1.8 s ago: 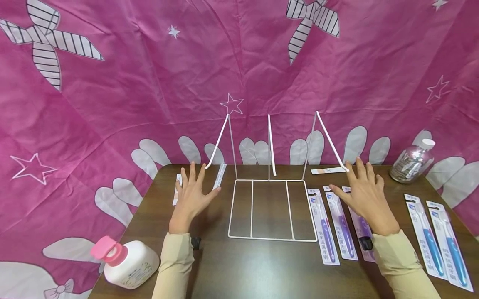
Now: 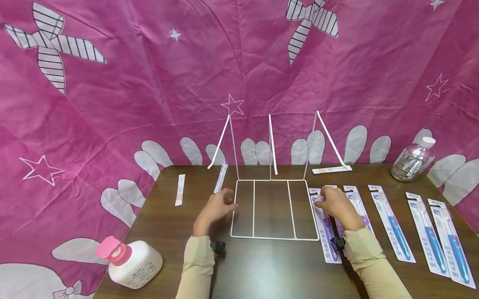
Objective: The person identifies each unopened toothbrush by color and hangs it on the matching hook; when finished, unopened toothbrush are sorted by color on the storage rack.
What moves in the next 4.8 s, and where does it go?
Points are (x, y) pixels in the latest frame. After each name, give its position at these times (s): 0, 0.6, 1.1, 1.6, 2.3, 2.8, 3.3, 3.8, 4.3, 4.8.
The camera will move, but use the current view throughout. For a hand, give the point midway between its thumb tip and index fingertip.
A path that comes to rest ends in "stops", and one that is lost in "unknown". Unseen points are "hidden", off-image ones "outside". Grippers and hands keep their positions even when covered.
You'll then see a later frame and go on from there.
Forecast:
packaged purple toothbrush: (325, 224) (325, 224) (325, 223) (329, 221) (336, 216) (346, 209) (352, 204) (357, 206) (359, 210) (332, 214)
right hand: (317, 203) (319, 203) (319, 200) (324, 197) (334, 189) (346, 181) (357, 177) (363, 179) (367, 184) (332, 191)

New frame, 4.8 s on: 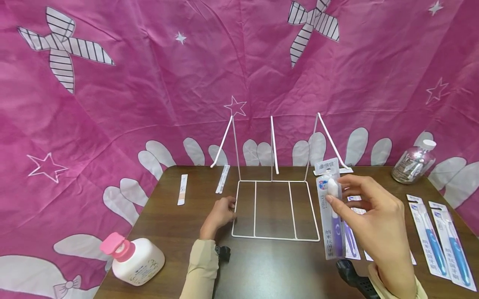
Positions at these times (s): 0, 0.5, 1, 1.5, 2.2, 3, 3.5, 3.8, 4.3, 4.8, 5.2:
packaged purple toothbrush: (332, 212) (306, 211) (290, 208) (283, 205) (279, 195) (277, 182) (276, 173) (276, 167) (276, 158) (275, 152) (273, 147)
right hand: (332, 190) (302, 192) (286, 192) (280, 192) (278, 187) (276, 176) (276, 167) (275, 161) (275, 150) (273, 143) (272, 137)

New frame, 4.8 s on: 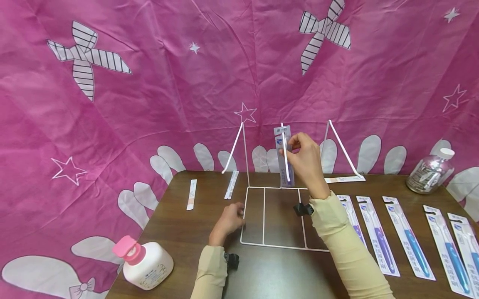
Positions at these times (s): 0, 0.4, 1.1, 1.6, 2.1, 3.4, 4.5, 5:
packaged purple toothbrush: (356, 228) (356, 228) (356, 228) (356, 228) (356, 228) (356, 228) (362, 235) (370, 226)
right hand: (284, 149) (282, 143) (281, 143) (284, 150) (299, 172) (348, 207) (355, 206) (362, 191)

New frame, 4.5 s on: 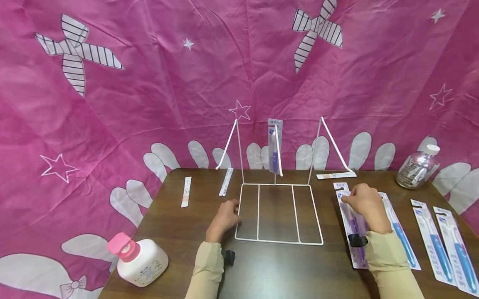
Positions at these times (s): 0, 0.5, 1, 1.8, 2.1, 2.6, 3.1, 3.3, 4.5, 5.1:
packaged purple toothbrush: (351, 224) (355, 210) (362, 203) (350, 203) (316, 204) (290, 207) (285, 204) (284, 202) (279, 175) (279, 160)
right hand: (347, 201) (353, 186) (367, 178) (355, 183) (322, 185) (292, 193) (286, 198) (286, 196) (282, 170) (280, 154)

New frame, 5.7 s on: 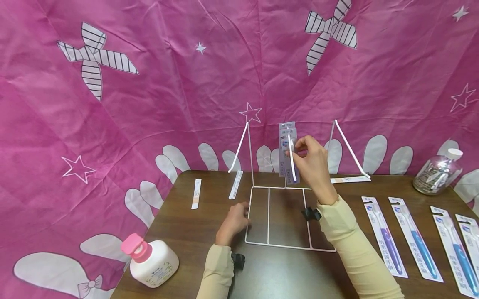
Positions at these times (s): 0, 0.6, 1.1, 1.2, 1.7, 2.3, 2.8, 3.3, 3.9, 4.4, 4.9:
right hand: (291, 150) (289, 149) (289, 149) (290, 152) (300, 167) (327, 184) (355, 198) (375, 210) (378, 213) (378, 212) (381, 208)

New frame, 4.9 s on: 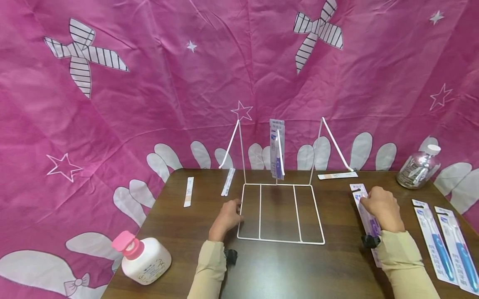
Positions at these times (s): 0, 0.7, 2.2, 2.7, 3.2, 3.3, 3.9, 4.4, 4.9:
packaged purple toothbrush: (367, 221) (372, 213) (363, 204) (319, 210) (295, 206) (292, 205) (284, 198) (282, 184) (281, 169)
right hand: (366, 202) (370, 191) (371, 191) (320, 196) (297, 196) (295, 197) (286, 192) (285, 180) (283, 164)

